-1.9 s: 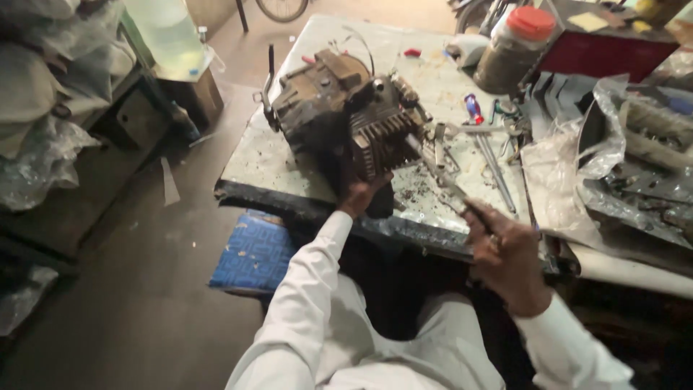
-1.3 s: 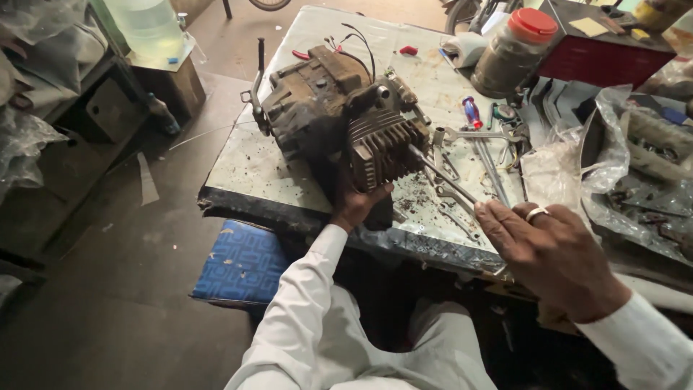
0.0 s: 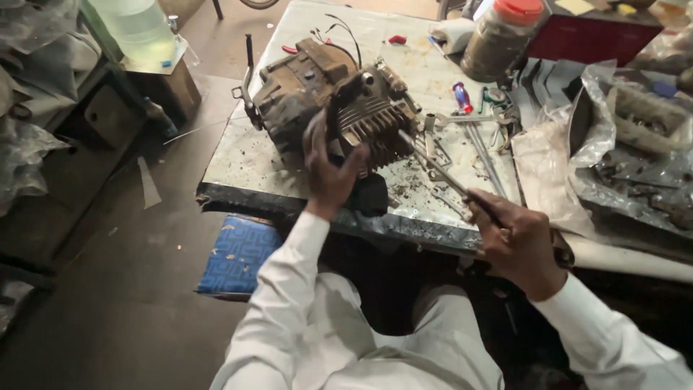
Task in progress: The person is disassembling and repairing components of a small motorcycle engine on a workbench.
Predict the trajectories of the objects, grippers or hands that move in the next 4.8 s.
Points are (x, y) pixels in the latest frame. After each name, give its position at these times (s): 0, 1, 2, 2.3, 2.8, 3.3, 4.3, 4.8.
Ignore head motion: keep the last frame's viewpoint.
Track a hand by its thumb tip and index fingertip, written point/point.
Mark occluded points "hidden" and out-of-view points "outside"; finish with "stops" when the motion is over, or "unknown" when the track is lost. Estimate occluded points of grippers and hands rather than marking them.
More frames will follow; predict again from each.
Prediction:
small motorcycle engine: (330, 105) (326, 111) (328, 101) (327, 105) (340, 100) (344, 104) (346, 103) (343, 94)
T-handle socket wrench: (457, 186) (433, 146) (431, 165) (438, 182) (432, 200) (443, 179) (489, 171) (470, 134)
left hand: (366, 147)/(325, 110) (362, 99)/(363, 92) (365, 119)/(366, 115) (363, 117)/(365, 113) (369, 107)/(371, 104) (368, 111)/(369, 106) (377, 100)/(369, 103) (371, 102)/(371, 103)
right hand: (474, 208)/(473, 188) (471, 189)/(457, 183) (446, 215)/(448, 200) (449, 220)/(447, 214) (425, 241)/(426, 227) (428, 235)/(427, 216) (476, 205)/(477, 192) (412, 132)/(414, 132)

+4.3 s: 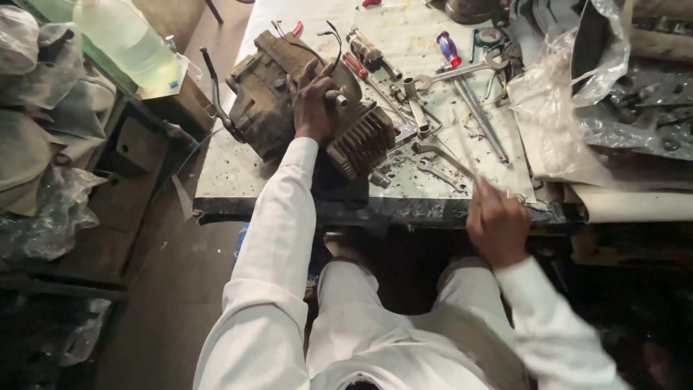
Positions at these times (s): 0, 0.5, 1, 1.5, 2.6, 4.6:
T-handle socket wrench: (470, 163) (456, 128) stops
spark plug: (396, 94) (400, 96) (431, 114) (518, 351) (382, 185) (409, 198)
left hand: (343, 89)/(336, 94) (337, 94)/(338, 94) (340, 95)/(340, 91) (295, 191)/(293, 189) (396, 187)/(390, 174) (419, 204)/(413, 190)
right hand: (476, 190)/(477, 173) (402, 106)/(406, 105) (438, 118)/(436, 123) (549, 340)/(547, 320) (486, 167)/(487, 165) (589, 191)/(595, 184)

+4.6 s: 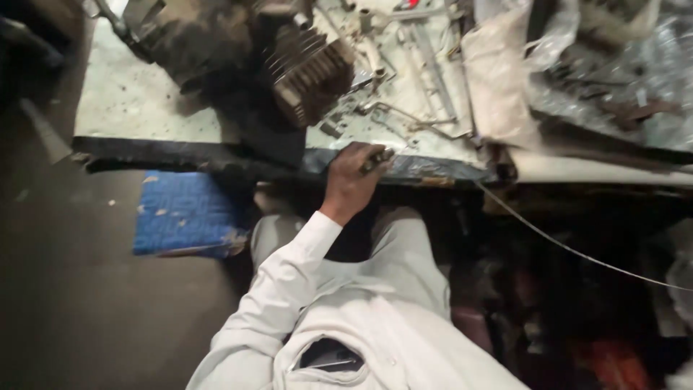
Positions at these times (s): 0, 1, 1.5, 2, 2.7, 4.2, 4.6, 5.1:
spark plug: (377, 159) (387, 185) (385, 187) (379, 192) (383, 192) (378, 197) (384, 197) (389, 199)
thin metal wire: (563, 247) (403, 185) (407, 185) (410, 187) (438, 200) (439, 205) (402, 198) (401, 203)
left hand: (387, 166)/(381, 151) (386, 192)/(392, 172) (381, 184)/(385, 183) (374, 181)/(381, 193) (380, 187)/(380, 185) (375, 189)/(378, 190) (379, 193)/(382, 188) (381, 201)/(384, 190)
right hand: (608, 166)/(615, 159) (411, 189)/(411, 184) (412, 191)/(410, 185) (412, 194)/(412, 186) (412, 199)/(412, 191) (411, 208)/(409, 197) (407, 203)/(404, 199) (408, 202)/(402, 203)

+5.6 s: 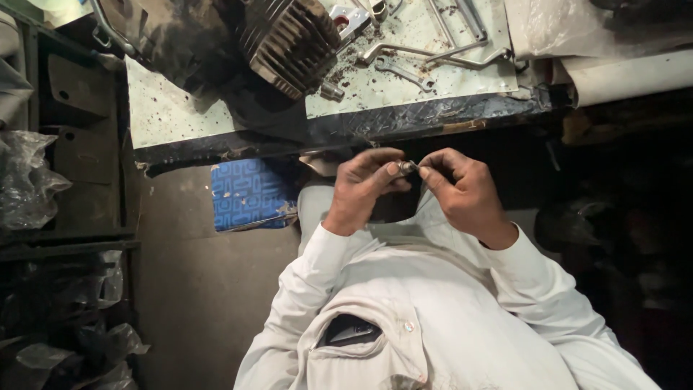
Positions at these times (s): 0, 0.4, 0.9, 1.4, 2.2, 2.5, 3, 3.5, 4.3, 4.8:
thin metal wire: (417, 167) (414, 168) (414, 171) (413, 174) (417, 181) (467, 174) (509, 159) (462, 168) (465, 177) (499, 172)
left hand: (392, 167)/(402, 160) (390, 168)/(404, 165) (387, 168)/(397, 151) (385, 167)/(400, 157) (392, 174)/(404, 171) (395, 170)/(405, 176) (394, 160)/(405, 164) (399, 166)/(405, 160) (399, 168)/(405, 168) (400, 157)/(405, 167)
right hand: (424, 170)/(421, 169) (417, 174)/(419, 170) (421, 173)/(416, 168) (421, 180)/(416, 178) (424, 183)/(418, 183) (422, 187)/(419, 176) (429, 166)/(423, 161) (423, 168)/(422, 161) (424, 178)/(422, 174) (423, 169)/(417, 161)

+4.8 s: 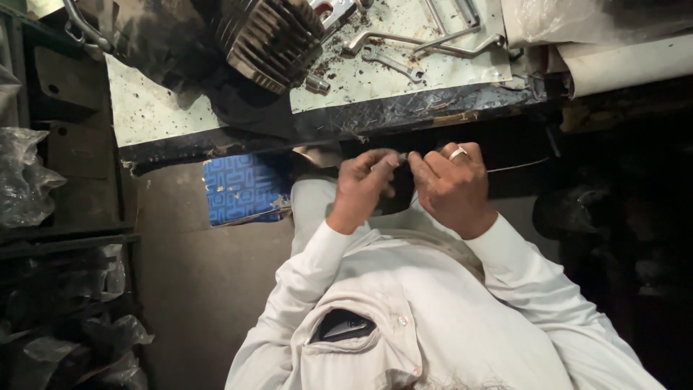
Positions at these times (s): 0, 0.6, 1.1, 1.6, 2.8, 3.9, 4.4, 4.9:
spark plug: (396, 159) (400, 173) (400, 168) (394, 161) (404, 172) (392, 164) (393, 175) (394, 177)
thin metal wire: (493, 170) (413, 168) (409, 163) (412, 159) (415, 167) (420, 165) (416, 182) (468, 182)
left hand: (394, 154)/(399, 164) (390, 155)/(402, 175) (393, 159)/(401, 169) (396, 165)/(401, 158) (394, 174)/(403, 165) (390, 170)/(392, 154) (391, 183)/(394, 168) (389, 158)/(388, 188)
right hand: (416, 167)/(409, 158) (417, 167)/(414, 162) (415, 170)/(410, 164) (420, 167)/(420, 163) (422, 174)/(422, 169) (430, 171)/(426, 166) (424, 184)/(421, 183) (418, 185)/(416, 177)

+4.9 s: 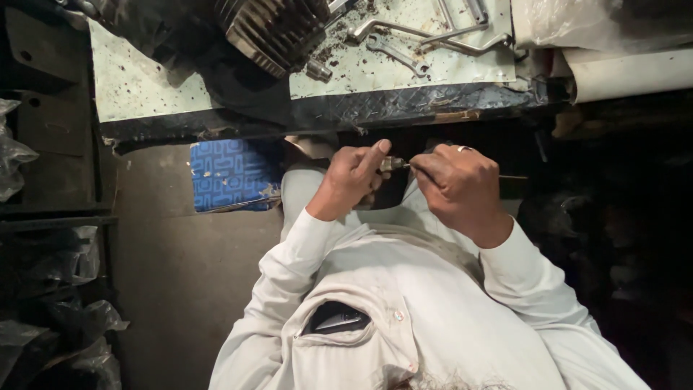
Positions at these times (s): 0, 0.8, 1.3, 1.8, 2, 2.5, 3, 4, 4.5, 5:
spark plug: (390, 165) (392, 159) (376, 143) (379, 143) (381, 143) (384, 142) (386, 149) (382, 146) (351, 146) (351, 136)
thin metal wire: (466, 172) (484, 184) (416, 143) (430, 136) (426, 139) (431, 140) (402, 147) (400, 150) (463, 172) (543, 198)
left hand: (386, 145)/(382, 176) (386, 149)/(393, 173) (377, 149)/(378, 135) (376, 355)/(385, 332) (343, 364)/(363, 354) (376, 146)/(387, 128) (375, 153)/(382, 138) (390, 148)/(385, 129) (347, 137)/(350, 126) (336, 134)/(335, 127)
right hand: (415, 173)/(414, 165) (411, 168)/(408, 163) (418, 157)/(416, 146) (428, 144)/(429, 134) (424, 148)/(424, 135) (438, 137)/(431, 139) (405, 155)/(402, 152) (407, 147)/(407, 143) outside unknown

